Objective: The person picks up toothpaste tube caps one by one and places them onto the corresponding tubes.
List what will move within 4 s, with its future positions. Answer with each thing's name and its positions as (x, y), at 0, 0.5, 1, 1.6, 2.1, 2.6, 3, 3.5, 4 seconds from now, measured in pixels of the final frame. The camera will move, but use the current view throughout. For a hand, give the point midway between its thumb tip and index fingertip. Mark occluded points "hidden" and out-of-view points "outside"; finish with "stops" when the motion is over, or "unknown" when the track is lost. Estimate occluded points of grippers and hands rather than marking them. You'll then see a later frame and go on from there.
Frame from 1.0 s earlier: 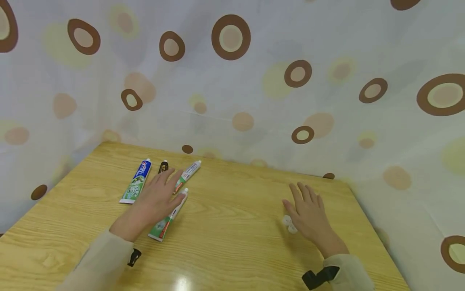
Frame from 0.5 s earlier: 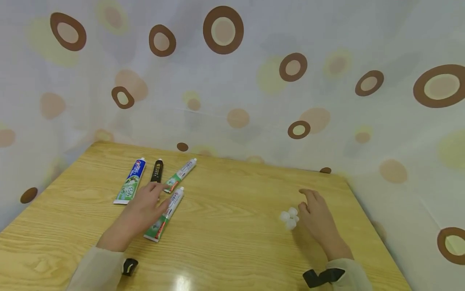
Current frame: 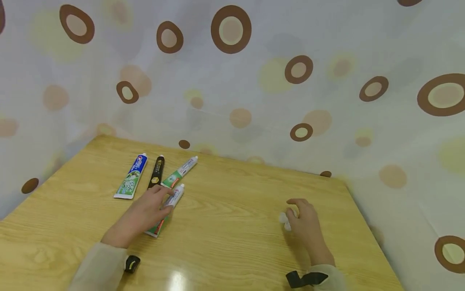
green and white toothpaste tube: (168, 209) (170, 208) (173, 208) (175, 203) (178, 200) (184, 195) (194, 194) (207, 194) (221, 194)
white toothpaste cap: (283, 217) (283, 217) (284, 216) (283, 216) (284, 216) (287, 213) (287, 207) (281, 203) (266, 197)
left hand: (181, 198) (184, 203) (183, 202) (187, 198) (190, 199) (191, 195) (201, 193) (211, 193) (223, 193)
right hand: (290, 202) (286, 209) (284, 212) (284, 212) (284, 212) (286, 208) (286, 201) (281, 200) (267, 194)

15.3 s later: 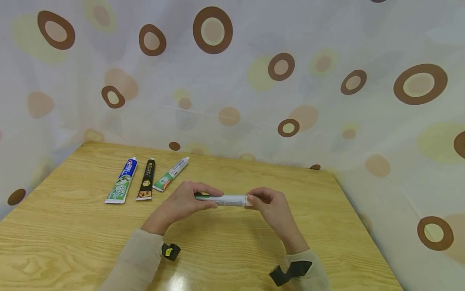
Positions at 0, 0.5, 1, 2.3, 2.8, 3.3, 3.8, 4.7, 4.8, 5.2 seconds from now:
green and white toothpaste tube: (221, 200) (221, 198) (221, 195) (231, 174) (229, 174) (228, 177) (228, 178) stops
white toothpaste cap: (248, 200) (248, 198) (249, 195) (251, 175) (249, 175) (248, 179) stops
left hand: (226, 198) (226, 198) (223, 194) (232, 174) (230, 174) (229, 176) (226, 175) (202, 166) (198, 166) (187, 168)
right hand: (251, 194) (251, 193) (253, 190) (253, 172) (252, 171) (251, 175) (253, 175) (269, 176) (270, 178) (278, 190)

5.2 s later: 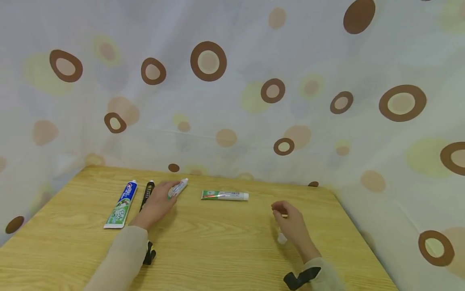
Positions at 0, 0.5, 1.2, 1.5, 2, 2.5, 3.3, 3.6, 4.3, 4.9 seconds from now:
green and white toothpaste tube: (171, 193) (172, 195) (173, 197) (174, 197) (172, 198) (171, 198) (176, 198) (179, 200) (186, 201) (194, 204)
white toothpaste cap: (282, 238) (282, 238) (282, 238) (282, 238) (282, 238) (282, 237) (280, 235) (281, 232) (279, 224) (264, 213)
left hand: (186, 187) (185, 192) (184, 193) (185, 194) (184, 192) (185, 192) (190, 194) (192, 196) (197, 199) (204, 202)
right hand: (276, 206) (282, 211) (283, 220) (285, 222) (281, 229) (281, 234) (280, 230) (280, 226) (279, 218) (266, 210)

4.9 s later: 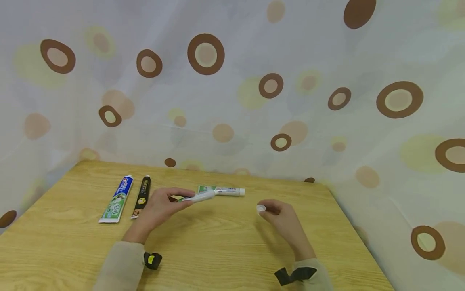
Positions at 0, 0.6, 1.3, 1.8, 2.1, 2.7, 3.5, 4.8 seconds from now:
green and white toothpaste tube: (190, 200) (205, 207) (212, 214) stops
white toothpaste cap: (261, 209) (251, 209) (241, 212) (242, 212) (242, 211) (239, 213) stops
left hand: (201, 197) (213, 204) (218, 211) stops
right hand: (263, 205) (252, 206) (243, 209) stops

